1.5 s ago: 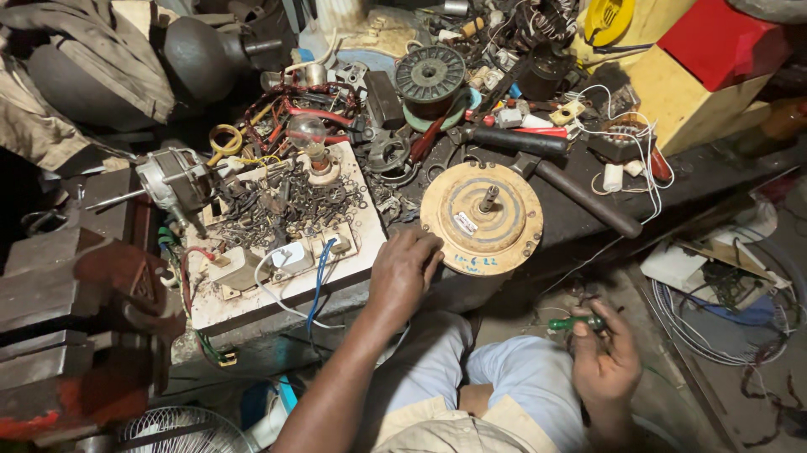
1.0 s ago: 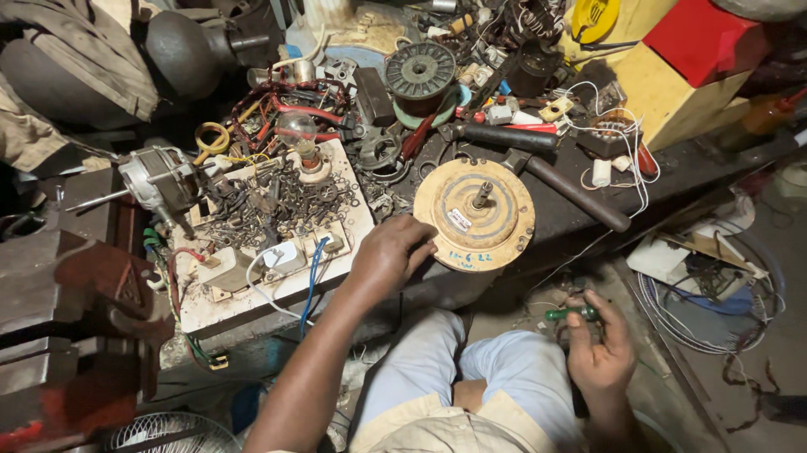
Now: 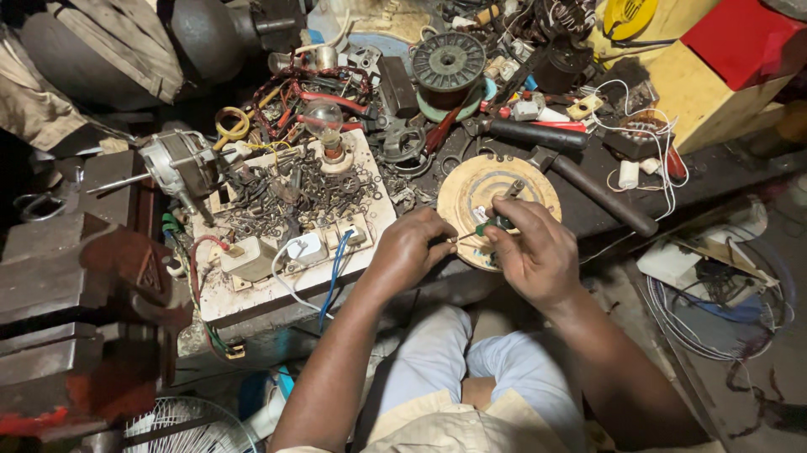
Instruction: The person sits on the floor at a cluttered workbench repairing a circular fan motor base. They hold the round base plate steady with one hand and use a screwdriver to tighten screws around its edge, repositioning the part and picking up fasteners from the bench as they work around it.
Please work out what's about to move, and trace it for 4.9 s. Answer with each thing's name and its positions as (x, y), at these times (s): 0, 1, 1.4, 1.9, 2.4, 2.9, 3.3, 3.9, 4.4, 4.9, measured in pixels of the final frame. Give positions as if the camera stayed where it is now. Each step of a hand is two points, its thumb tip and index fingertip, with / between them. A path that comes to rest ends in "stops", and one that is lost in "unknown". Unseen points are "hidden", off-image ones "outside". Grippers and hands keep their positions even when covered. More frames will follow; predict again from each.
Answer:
green-handled screwdriver: (485, 228) (476, 229) (476, 226) (474, 225) stops
right hand: (489, 228)/(502, 199) (484, 229)/(488, 201) (487, 223)/(490, 192) (486, 224)/(481, 188) (470, 223)/(466, 188) (468, 225)/(470, 194) (471, 222)/(470, 192) (464, 220)/(470, 191) (467, 224)/(472, 193) (472, 222)/(476, 190)

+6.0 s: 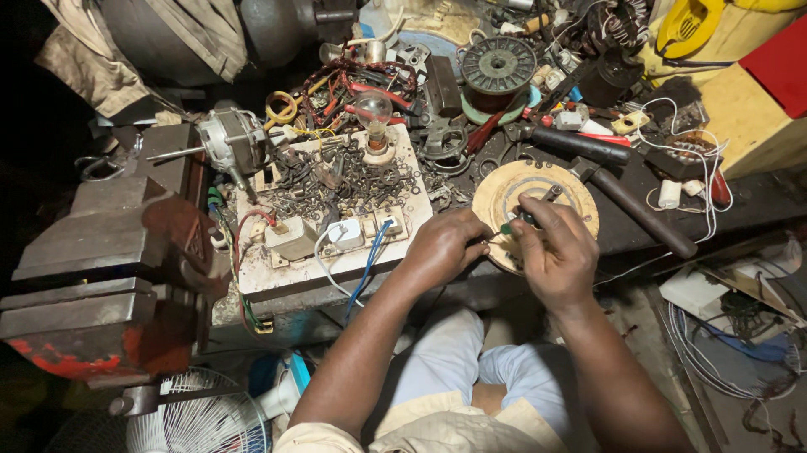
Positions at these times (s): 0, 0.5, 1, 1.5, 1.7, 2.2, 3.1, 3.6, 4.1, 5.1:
green-handled screwdriver: (507, 229) (514, 228) (431, 186) (431, 186) (431, 186) (431, 186) (431, 186) (431, 186) (431, 186) hidden
hammer with black rubber grip: (569, 143) (569, 143) (569, 143) (566, 138) (571, 126) (634, 231) (569, 179) (627, 245) (592, 120) (584, 132)
left hand: (487, 251)/(486, 236) (487, 251)/(486, 235) (487, 255)/(488, 231) (489, 259)/(487, 233) (489, 258)/(485, 233) (534, 271)/(504, 198) (536, 276)/(510, 196) (534, 283)/(511, 205) (537, 284)/(521, 212) (519, 268)/(512, 204)
right hand: (514, 221)/(524, 197) (522, 226)/(537, 203) (487, 191)/(497, 143) (559, 152)/(574, 125) (579, 134)/(584, 114) (634, 256)/(663, 220) (578, 201)/(585, 154) (627, 274)/(653, 234) (605, 123)/(624, 103) (443, 166)/(443, 150)

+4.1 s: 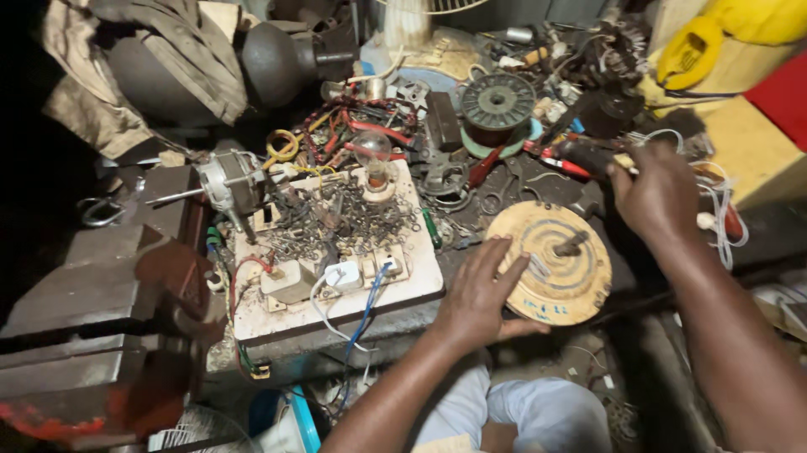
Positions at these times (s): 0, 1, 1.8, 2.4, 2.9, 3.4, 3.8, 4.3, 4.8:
green-handled screwdriver: (430, 225) hidden (615, 212) (559, 221) (581, 267) (581, 248) (580, 230) (549, 265) (570, 224)
hammer with black rubber grip: (595, 160) (587, 176) stops
left hand: (544, 330)/(524, 253) (524, 312)/(515, 245) (544, 324)/(519, 235) (542, 329)/(517, 238) (544, 331)/(513, 241) (549, 333)/(524, 243) (546, 331)/(522, 241) (551, 326)/(545, 253) (561, 334)/(543, 247)
right hand: (608, 162)/(627, 141) (442, 208)/(442, 192) (662, 168)/(649, 149) (560, 167)/(543, 163) (580, 283)/(595, 265) (497, 249)/(488, 231) (575, 193)/(578, 204) (515, 303)/(525, 286) (540, 182)/(548, 186)

